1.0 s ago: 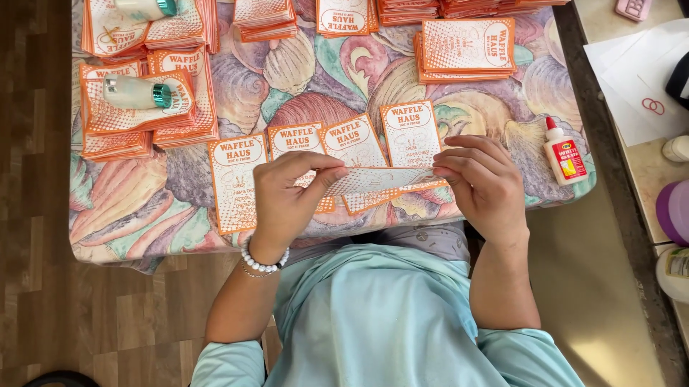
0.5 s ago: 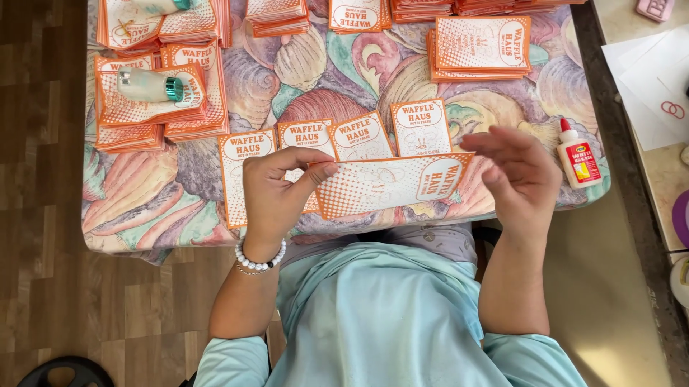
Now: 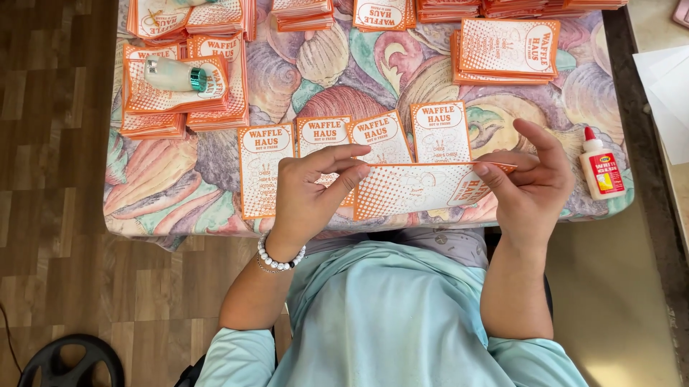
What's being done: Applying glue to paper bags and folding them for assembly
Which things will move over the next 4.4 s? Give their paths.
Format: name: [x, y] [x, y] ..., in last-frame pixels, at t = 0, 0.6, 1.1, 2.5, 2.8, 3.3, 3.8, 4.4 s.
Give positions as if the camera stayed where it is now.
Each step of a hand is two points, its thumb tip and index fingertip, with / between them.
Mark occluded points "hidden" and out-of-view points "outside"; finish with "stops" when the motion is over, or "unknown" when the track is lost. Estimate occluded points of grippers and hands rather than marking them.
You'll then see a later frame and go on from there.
orange and white Waffle Haus paper bag: [428, 188] [434, 189] [450, 186] [525, 184] [512, 169] [467, 179] [457, 195] [442, 203]
left hand: [367, 168]/[366, 153] [358, 166]/[366, 152] [387, 166]/[387, 164] [474, 218]/[476, 199] [451, 186]/[455, 184] [449, 184]/[446, 186] [446, 190]/[444, 191] [437, 190]/[433, 191]
right hand: [477, 163]/[519, 125] [492, 162]/[530, 129] [518, 153]/[547, 123] [531, 149]/[526, 113] [520, 160]/[492, 118] [462, 203]/[493, 171] [463, 189]/[477, 189] [463, 181]/[468, 188]

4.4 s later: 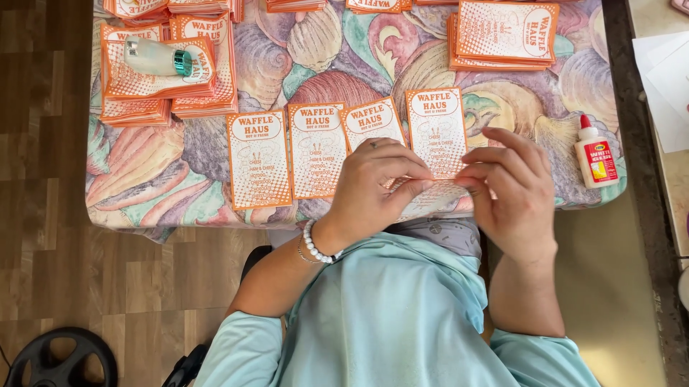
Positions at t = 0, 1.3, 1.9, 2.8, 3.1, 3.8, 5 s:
orange and white Waffle Haus paper bag: [441, 193] [574, 114] [532, 124] [523, 122] stops
orange and white Waffle Haus paper bag: [437, 133] [437, 133] [437, 133] [466, 134] [463, 141] [448, 131] [449, 133]
white glue bottle with red cap: [595, 157] [595, 157] [595, 157] [595, 157] [595, 157] [595, 157] [643, 149]
left hand: [435, 180]/[431, 182] [435, 172]/[435, 155] [446, 184]/[446, 175] [456, 174]/[453, 169] [439, 172]/[436, 170] [395, 195]/[387, 188] [397, 204]/[405, 183]
right hand: [461, 171]/[466, 177] [580, 142]/[595, 135] [514, 163]/[523, 154] [491, 166]/[488, 169] [480, 164]/[501, 145] [491, 149]/[497, 136] [638, 162]/[649, 165]

